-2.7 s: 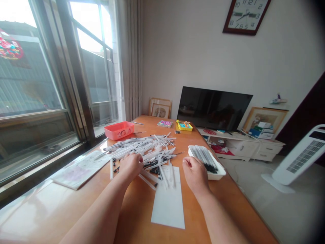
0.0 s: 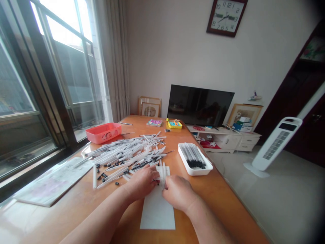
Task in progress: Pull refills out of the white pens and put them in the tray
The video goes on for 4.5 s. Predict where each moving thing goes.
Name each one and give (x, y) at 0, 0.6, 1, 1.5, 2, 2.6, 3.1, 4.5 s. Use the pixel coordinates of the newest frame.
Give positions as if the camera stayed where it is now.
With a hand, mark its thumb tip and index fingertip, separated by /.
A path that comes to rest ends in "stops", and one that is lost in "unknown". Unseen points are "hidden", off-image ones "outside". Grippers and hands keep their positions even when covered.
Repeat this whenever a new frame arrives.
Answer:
white pen barrel: (164, 176) (164, 179) (162, 167) (178, 157) (168, 160) (158, 161) (152, 163) (162, 156)
thin pen refill: hidden hidden (154, 168) (158, 159) (155, 163) hidden hidden hidden
left hand: (155, 183)/(156, 186) (157, 184)/(161, 186) (160, 170)/(160, 172) (149, 166)/(152, 167) (148, 169)/(153, 170) (154, 167)/(153, 171) (147, 154)/(158, 154) (150, 170)/(151, 172)
right hand: (168, 191)/(167, 190) (168, 187)/(167, 190) (164, 171)/(164, 176) (184, 153)/(179, 156) (176, 156)/(172, 159) (165, 162)/(161, 158) (152, 173)/(149, 169) (164, 165)/(163, 166)

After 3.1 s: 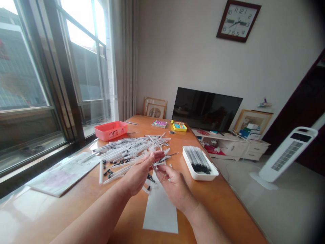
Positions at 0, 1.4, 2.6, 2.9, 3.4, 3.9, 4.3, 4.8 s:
white pen barrel: (158, 163) (168, 157) (159, 164) (159, 167) stops
left hand: (154, 154)/(164, 154) (155, 170)/(156, 172) (148, 153)/(149, 151) (149, 152)/(150, 151) stops
right hand: (158, 173)/(155, 169) (170, 166)/(168, 167) (165, 173)/(162, 174) (165, 174)/(161, 176) (165, 174)/(162, 176) (166, 174)/(163, 175) (165, 174)/(163, 176) (163, 171)/(159, 173)

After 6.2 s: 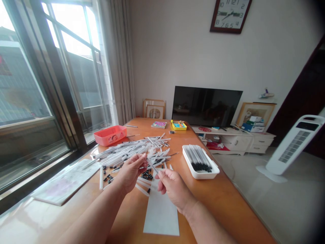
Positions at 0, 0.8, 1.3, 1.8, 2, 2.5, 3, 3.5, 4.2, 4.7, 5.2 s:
white pen barrel: (155, 170) (157, 171) (157, 175) (159, 175) (158, 175) (158, 177) (164, 171) (170, 168) (169, 169) (172, 164) (171, 163)
left hand: (146, 156)/(146, 159) (149, 157)/(151, 156) (149, 159)/(152, 156) (149, 158)/(152, 156) (149, 158)/(151, 157) (149, 158)/(152, 157) (145, 155)/(148, 154) (141, 160)/(142, 159) (143, 161)/(144, 163) (148, 158)/(149, 156) (156, 163)/(155, 162)
right hand: (160, 170)/(157, 179) (160, 169)/(157, 179) (158, 171)/(154, 182) (161, 170)/(156, 181) (159, 171)/(157, 178) (159, 174)/(154, 183) (163, 169)/(161, 174) (169, 165)/(169, 169) (168, 165)/(167, 169) (169, 164)/(171, 164) (172, 162)/(173, 161)

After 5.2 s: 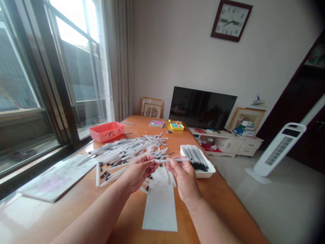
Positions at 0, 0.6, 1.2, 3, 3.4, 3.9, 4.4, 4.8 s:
white pen barrel: (172, 161) (170, 162) (171, 162) (195, 155) (192, 155) hidden hidden hidden
left hand: (156, 161)/(155, 159) (161, 164)/(160, 166) (161, 165)/(161, 167) (152, 156)/(150, 157) (146, 153)/(145, 155) (137, 149)/(136, 151) (128, 157)/(127, 156) (129, 165)/(127, 165)
right hand: (173, 160)/(174, 159) (173, 160)/(172, 159) (172, 160)/(171, 160) (198, 154)/(200, 154) (194, 160)/(194, 159) (194, 160)/(191, 162) (183, 159)/(181, 159) (177, 162)/(174, 164)

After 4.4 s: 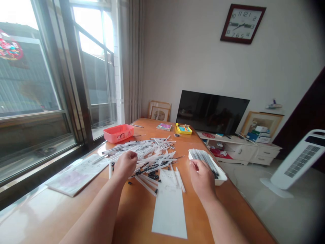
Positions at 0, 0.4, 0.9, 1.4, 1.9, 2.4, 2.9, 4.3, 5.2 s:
white pen barrel: hidden (134, 164) (138, 160) (136, 155) (131, 153) (130, 153) (130, 152) (150, 155) (144, 157)
thin pen refill: hidden hidden hidden hidden hidden (136, 170) (143, 156) (158, 145) hidden
left hand: (138, 158)/(138, 157) (139, 166)/(138, 166) (142, 159)/(142, 159) (141, 153)/(141, 154) (135, 151)/(135, 150) (132, 149)/(133, 147) (133, 148)/(134, 146) (151, 155)/(152, 159) (147, 153)/(149, 154)
right hand: (193, 164)/(191, 164) (186, 166)/(183, 168) (183, 169)/(180, 170) (168, 175)/(164, 176) (143, 172)/(141, 172) (144, 171)/(141, 171) (150, 155)/(148, 155) (159, 147)/(159, 146) (159, 179)/(162, 178)

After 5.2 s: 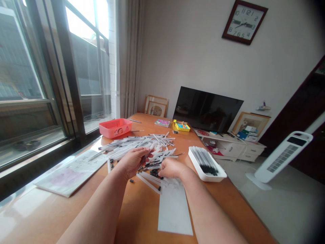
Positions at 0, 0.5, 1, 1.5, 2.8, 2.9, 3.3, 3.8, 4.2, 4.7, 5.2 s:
white pen barrel: (148, 154) (148, 154) (153, 154) (155, 155) (155, 154) (155, 154) (157, 154) stops
left hand: (151, 150)/(153, 152) (151, 150)/(153, 151) (155, 152)/(156, 155) (157, 154)/(158, 158) (158, 154)/(158, 159) (158, 154)/(158, 159) (160, 155)/(159, 160) stops
right hand: (162, 177)/(166, 176) (162, 177)/(161, 174) (166, 148)/(168, 146) (164, 148)/(167, 146) (164, 147)/(165, 147) (164, 147)/(164, 148) (162, 148)/(165, 152) (164, 144)/(166, 155) (162, 146)/(167, 156) (162, 146)/(166, 156) (162, 148)/(165, 153)

